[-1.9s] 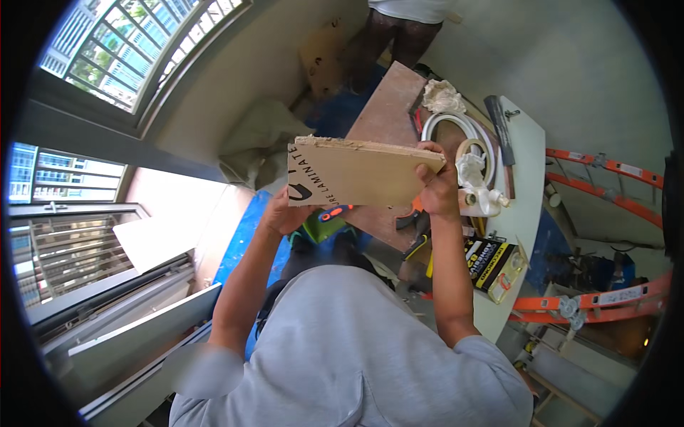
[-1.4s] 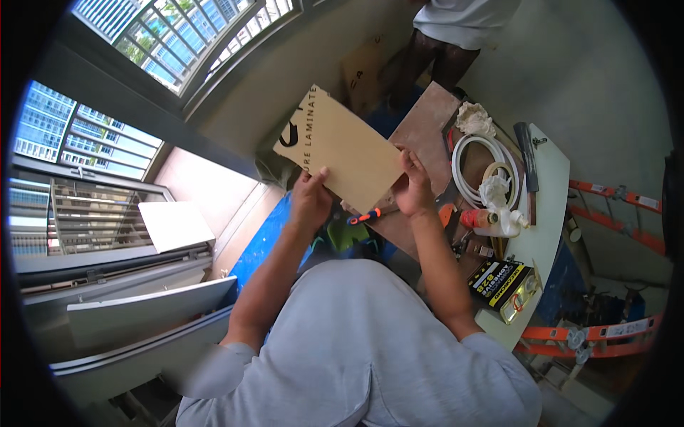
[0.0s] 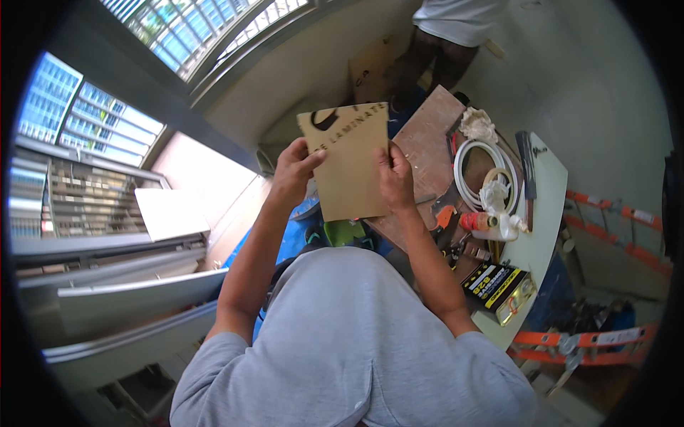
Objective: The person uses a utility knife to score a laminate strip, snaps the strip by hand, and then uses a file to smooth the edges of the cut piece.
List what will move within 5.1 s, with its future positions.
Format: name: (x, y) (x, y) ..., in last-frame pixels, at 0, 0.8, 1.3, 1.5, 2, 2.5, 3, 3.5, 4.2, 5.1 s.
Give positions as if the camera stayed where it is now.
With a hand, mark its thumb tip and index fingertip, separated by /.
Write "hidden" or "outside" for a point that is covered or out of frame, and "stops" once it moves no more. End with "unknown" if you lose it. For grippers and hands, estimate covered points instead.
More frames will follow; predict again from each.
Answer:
tan laminate-covered board: (347, 160) (351, 172) (337, 170) (336, 176) (333, 180) (329, 181) (337, 183) (411, 192) (405, 192) (384, 184)
metal file with blue and orange handle: (422, 201) (422, 201) (422, 201) (422, 201) (422, 201) (422, 201) (422, 201) (422, 201) (326, 150) (355, 153)
left hand: (325, 153)/(324, 139) (317, 167)/(321, 153) (305, 165)/(312, 156) (305, 171)/(313, 161) (304, 177)/(313, 167) (302, 180)/(309, 169) (313, 184)/(318, 176) (358, 225)/(362, 206) (308, 218)/(310, 221) (324, 228)/(327, 205)
right hand: (378, 148)/(373, 139) (376, 142)/(384, 146) (360, 138)/(361, 128) (352, 140)/(349, 141) (368, 130)/(369, 147) (347, 162)/(354, 156) (373, 173)/(383, 156) (434, 184)/(431, 174) (405, 170)/(396, 167) (362, 182)/(370, 162)

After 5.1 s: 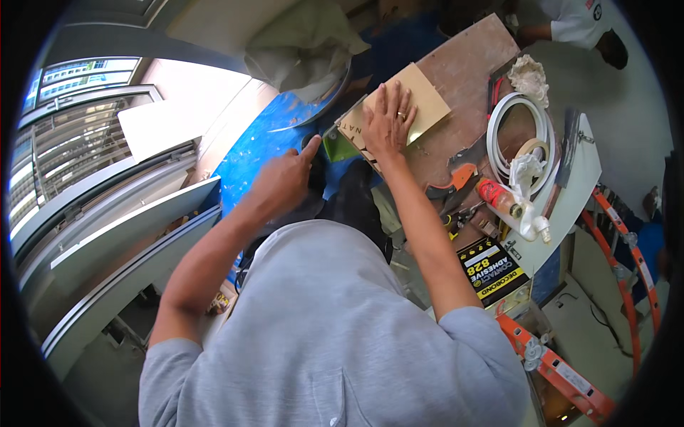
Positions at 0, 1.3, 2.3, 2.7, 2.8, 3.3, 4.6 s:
tan laminate-covered board: (395, 115) (391, 116) (391, 133) (384, 132) stops
metal file with blue and orange handle: (325, 132) (276, 121) (250, 105) (388, 31) (424, 27) (384, 56) (405, 5)
left hand: (307, 169)/(314, 138) (295, 152)/(290, 149) (309, 147)/(305, 131) (315, 148)/(319, 117) (317, 145)/(321, 114) (319, 152)/(324, 120) (327, 123)/(331, 100)
right hand: (367, 107)/(383, 84) (363, 116)/(366, 86) (399, 103)/(402, 98) (374, 103)/(380, 90) (372, 104)/(377, 89) (371, 109)/(371, 91) (371, 107)/(371, 88)

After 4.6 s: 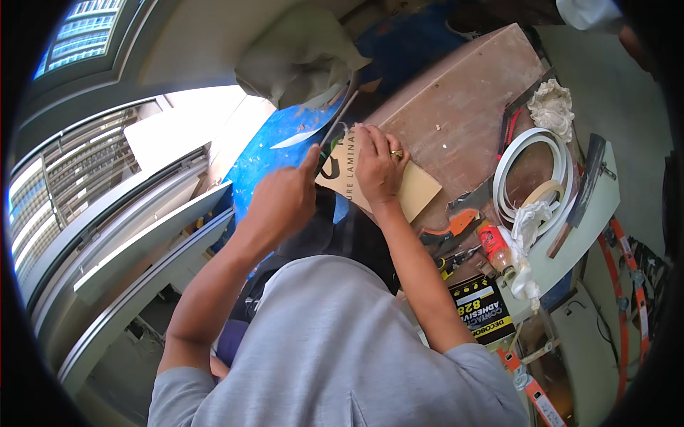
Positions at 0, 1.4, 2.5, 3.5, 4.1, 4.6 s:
metal file with blue and orange handle: (331, 130) (339, 144) (300, 128) (340, 139) (336, 144) (331, 152)
left hand: (309, 183)/(314, 151) (315, 196)/(322, 163) (287, 163)/(297, 138) (320, 167)/(333, 138) (317, 176)/(327, 148) (306, 202)/(315, 167)
right hand: (364, 146)/(363, 126) (363, 145)/(360, 124) (348, 134)/(353, 118) (364, 138)/(367, 118) stops

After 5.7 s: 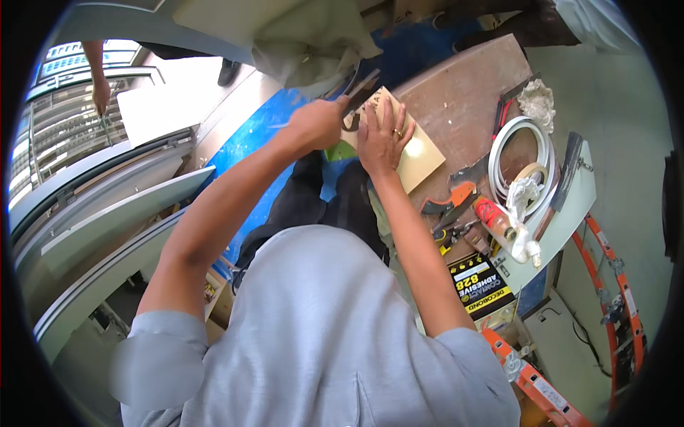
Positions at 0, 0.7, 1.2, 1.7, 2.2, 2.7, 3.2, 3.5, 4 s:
tan laminate-covered board: (393, 141) (388, 144) (382, 162) (396, 176) (377, 163) (367, 162) (385, 166) (392, 139) (394, 141)
metal file with blue and orange handle: (355, 96) (317, 121) (333, 121) (346, 126) (340, 107) (331, 93) (294, 96) (316, 121) (341, 127)
left hand: (326, 120)/(341, 96) (323, 154)/(321, 137) (340, 166)/(342, 139) (347, 191)/(349, 147) (345, 164)/(331, 129) (339, 145)/(328, 111) (293, 127)/(288, 107) (301, 161)/(305, 132) (314, 175)/(320, 144)
right hand: (361, 123)/(367, 103) (388, 103)/(399, 82) (395, 156)/(412, 133) (416, 187)/(437, 164) (385, 173)/(409, 152) (375, 171)/(395, 148) (386, 135)/(395, 115) (386, 102)/(395, 86) (370, 118)/(384, 97)

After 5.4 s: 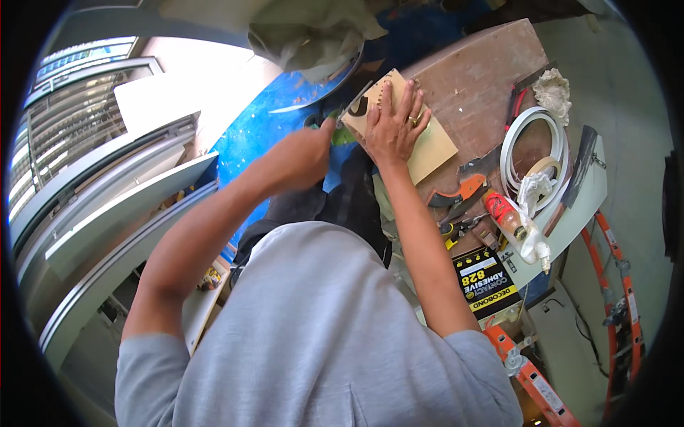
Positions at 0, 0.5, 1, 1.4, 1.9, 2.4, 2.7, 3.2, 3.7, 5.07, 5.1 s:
tan laminate-covered board: (400, 130) (399, 129) (398, 140) (409, 137) (413, 143) (414, 144) (393, 136) (382, 143) stops
metal file with blue and orange handle: (346, 109) (345, 105) (285, 111) (300, 135) (312, 122) (344, 137) (335, 119) (322, 115) (344, 110) (356, 90) (355, 91)
left hand: (319, 146)/(328, 123) (321, 144)/(327, 127) (274, 142)/(279, 126) (290, 164)/(292, 146) (302, 155)/(303, 134) (357, 162)/(353, 150) (350, 153)/(346, 141) (331, 157)/(326, 142) (327, 165)/(324, 133) (341, 135)/(343, 104) (340, 142)/(342, 109)
right hand: (375, 108)/(388, 83) (378, 106)/(392, 82) (371, 124)/(364, 86) (384, 116)/(389, 87) (405, 107)/(424, 91) (410, 114)/(421, 91) (415, 94)/(421, 93) (387, 101)/(394, 90) (382, 102)/(382, 95) stops

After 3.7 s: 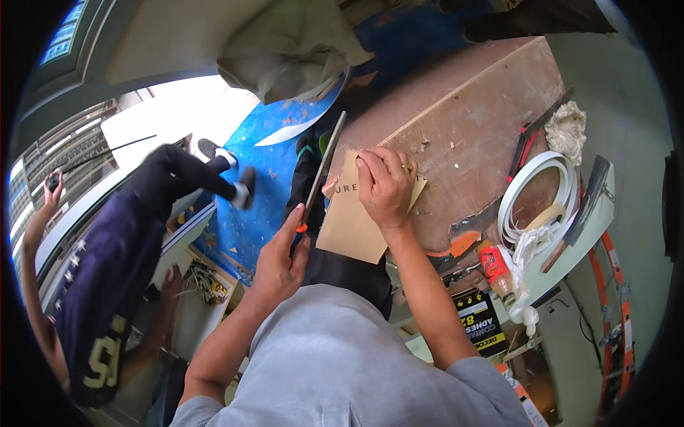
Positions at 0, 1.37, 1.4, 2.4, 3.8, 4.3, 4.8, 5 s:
metal file with blue and orange handle: (320, 176) (329, 158) (327, 163) (340, 166) (349, 169) (354, 164) (352, 145) (346, 150)
left hand: (305, 241)/(299, 207) (314, 217)/(315, 177) (313, 227)/(313, 186) (330, 220)/(333, 185) (321, 234)/(329, 192) (325, 231)/(334, 188) (331, 201)/(340, 165) (323, 203)/(329, 162)
right hand: (363, 163)/(363, 154) (365, 166)/(363, 155) (363, 164)/(361, 153) (357, 164)/(353, 150) (368, 139)/(367, 126) stops

